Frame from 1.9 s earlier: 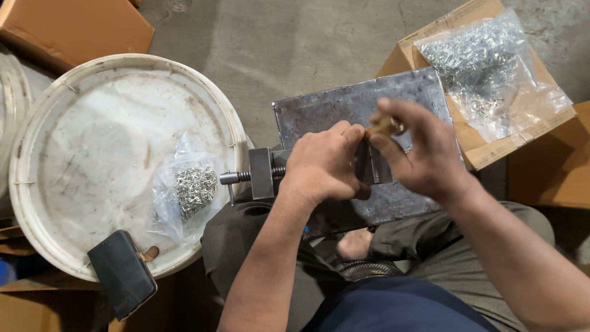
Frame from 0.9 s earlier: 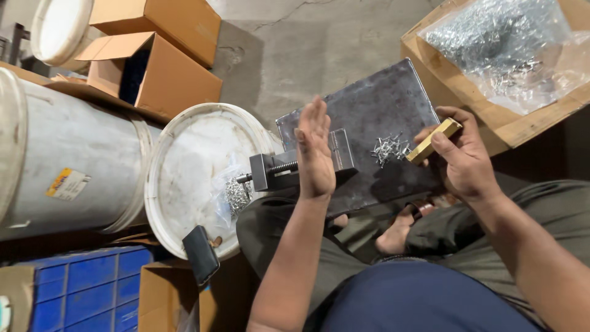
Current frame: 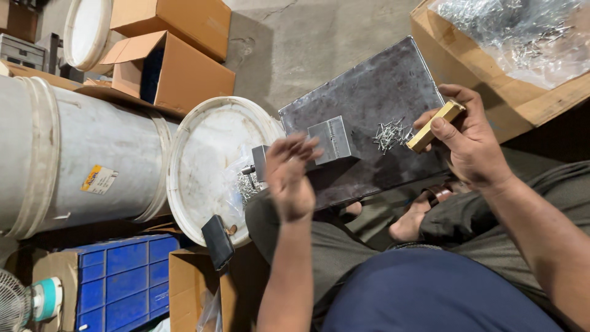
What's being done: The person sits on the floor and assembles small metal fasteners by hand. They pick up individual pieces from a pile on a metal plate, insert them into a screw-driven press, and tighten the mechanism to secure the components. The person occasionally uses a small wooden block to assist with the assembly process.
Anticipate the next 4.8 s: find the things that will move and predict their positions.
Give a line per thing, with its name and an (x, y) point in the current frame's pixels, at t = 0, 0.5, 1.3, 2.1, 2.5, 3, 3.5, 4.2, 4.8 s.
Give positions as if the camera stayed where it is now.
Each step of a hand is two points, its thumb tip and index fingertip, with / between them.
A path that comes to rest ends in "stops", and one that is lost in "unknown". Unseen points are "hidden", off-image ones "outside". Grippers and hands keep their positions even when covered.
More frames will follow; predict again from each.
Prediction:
brass hexagonal bar: (435, 125) (457, 120) hidden (318, 116) stops
threaded vise screw with handle: (258, 167) (290, 156) (306, 142) (291, 148) (300, 145) (290, 146) (294, 148) (299, 147) (300, 147)
left hand: (294, 163)/(288, 139) (251, 160)/(260, 160) (264, 129)/(269, 133) (231, 133)/(249, 123) (230, 143)/(254, 137) (249, 149)/(253, 145) (248, 135)/(265, 146) (259, 142)/(262, 140) (258, 141)/(264, 141)
right hand: (437, 121)/(443, 91) (462, 109)/(468, 82) (325, 123)/(319, 110) (308, 143)/(327, 121) (307, 144)/(327, 124) (301, 135)/(309, 105) (355, 77)/(343, 70) (361, 79)/(347, 78) (355, 83)/(347, 82)

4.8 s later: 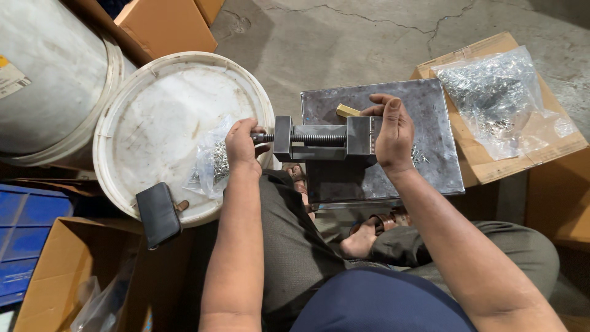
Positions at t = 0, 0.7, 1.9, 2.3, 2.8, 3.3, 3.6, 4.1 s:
handful of small metal pins: (372, 136) (372, 136) (373, 137) (372, 154) (366, 180) (364, 184) (359, 185) (303, 179)
left hand: (251, 118)/(257, 120) (256, 112)/(261, 129) (356, 162)/(376, 166) (356, 162)/(377, 160) (362, 163)/(380, 162) (363, 167)/(370, 168) (358, 169)/(364, 171) (296, 160)/(302, 162)
right hand: (396, 97)/(372, 95) (394, 99)/(374, 97) (391, 137)/(374, 118) (392, 155)/(374, 135) (397, 177)/(379, 162) (411, 188)/(410, 178) (407, 187)/(405, 176) (410, 184)/(410, 177)

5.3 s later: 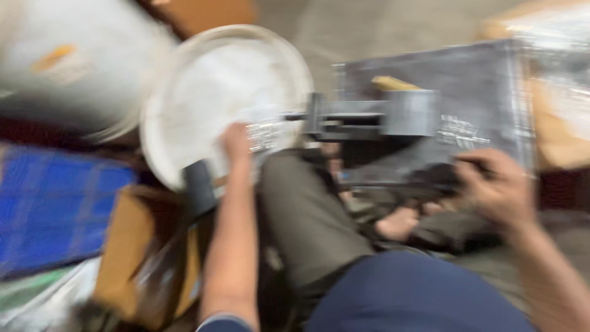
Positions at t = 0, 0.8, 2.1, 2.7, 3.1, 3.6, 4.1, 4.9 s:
small metal pin: hidden hidden (462, 147) (419, 104) stops
small metal pin: hidden hidden hidden hidden hidden hidden (468, 143) (460, 168)
left hand: (245, 117)/(248, 117) (446, 199)/(430, 200) (455, 165)/(455, 182) (462, 175)/(461, 183) (452, 180)/(453, 185) (447, 181)/(444, 190) (449, 179)/(447, 186) (452, 167)/(457, 176)
right hand: (461, 166)/(463, 160) (478, 158)/(481, 150) (470, 154)/(474, 148) (430, 115)/(431, 105) (505, 130)/(507, 120) (477, 154)/(483, 145) (471, 150)/(476, 146) (474, 165)/(468, 170)

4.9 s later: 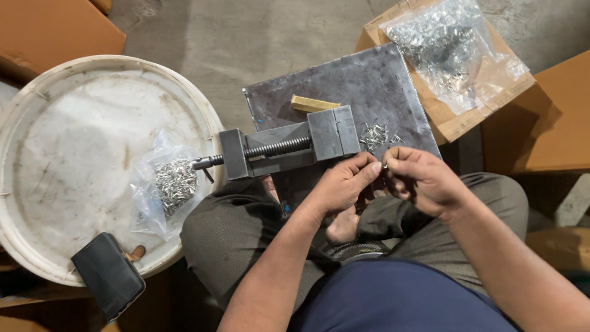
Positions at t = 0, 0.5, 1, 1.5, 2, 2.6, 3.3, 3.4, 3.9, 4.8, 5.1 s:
loose pile of metal pins: (378, 136) (378, 136) (378, 136) (378, 136) (381, 132) (376, 109) (380, 115) stops
small metal pin: (384, 166) (384, 136) (337, 118) stops
small metal pin: hidden hidden hidden hidden hidden hidden hidden hidden (385, 138) (388, 142) (343, 113)
left hand: (378, 166)/(383, 172) (381, 163)/(386, 176) (389, 172)/(390, 174) (394, 205)/(388, 200) (385, 220)/(381, 210) (385, 211)/(381, 206) (386, 205)/(379, 205) (386, 205)/(378, 204) (386, 200)/(383, 199) (387, 170)/(388, 182) (390, 176)/(390, 181)
right hand: (394, 160)/(391, 165) (387, 142)/(388, 136) (346, 117)/(348, 110) (376, 124)/(373, 102) (356, 158)/(357, 112) (381, 139)/(379, 118) (395, 143)/(394, 135) (392, 141)/(393, 134) (392, 144)/(394, 140) (392, 146)/(393, 139) (353, 114)/(355, 107)

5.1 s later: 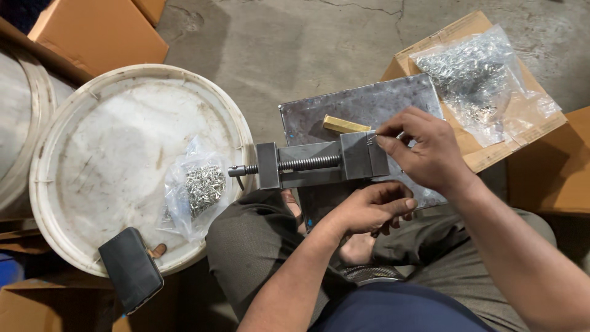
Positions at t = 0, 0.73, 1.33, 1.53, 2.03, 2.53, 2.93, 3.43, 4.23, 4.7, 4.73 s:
small metal pin: hidden hidden hidden (414, 155) (408, 191) (415, 178) (373, 136) (371, 137) stops
small metal pin: hidden hidden hidden hidden hidden hidden hidden hidden (417, 160) (411, 189) (411, 190)
right hand: (382, 139)/(384, 132) (380, 142)/(377, 134) (426, 158)/(430, 151) (419, 157)/(422, 154) (424, 185)/(419, 189) (417, 176)/(420, 171) (379, 135)/(382, 130) (409, 133)/(410, 126) (420, 160)/(424, 157) (416, 189)/(421, 185) (417, 189)/(420, 185)

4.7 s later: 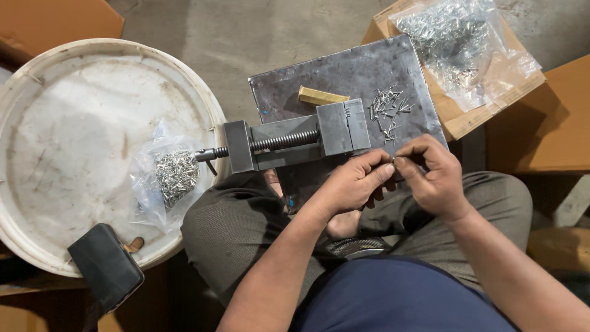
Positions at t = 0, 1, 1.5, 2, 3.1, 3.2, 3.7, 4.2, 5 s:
small metal pin: (393, 160) (349, 101) (347, 106) (347, 106) (347, 106) (347, 106) (347, 106) (347, 106) hidden
small metal pin: hidden hidden hidden (397, 138) (390, 155) (389, 156) (393, 157) (396, 160) (352, 110)
left hand: (391, 169)/(395, 174) (405, 177)/(402, 172) (401, 177)/(399, 176) (396, 185)/(391, 191) (389, 167)/(393, 162) (388, 165)/(395, 164) (390, 165)/(390, 163) (398, 168)/(394, 169) (403, 174)/(404, 173)
right hand: (398, 159)/(402, 155) (359, 102)/(362, 97) (378, 105)/(377, 98) (404, 140)/(407, 132) (395, 148)/(400, 146) (394, 151)/(398, 151) (401, 158)/(401, 151) (406, 159)/(405, 151) (362, 121)/(362, 111)

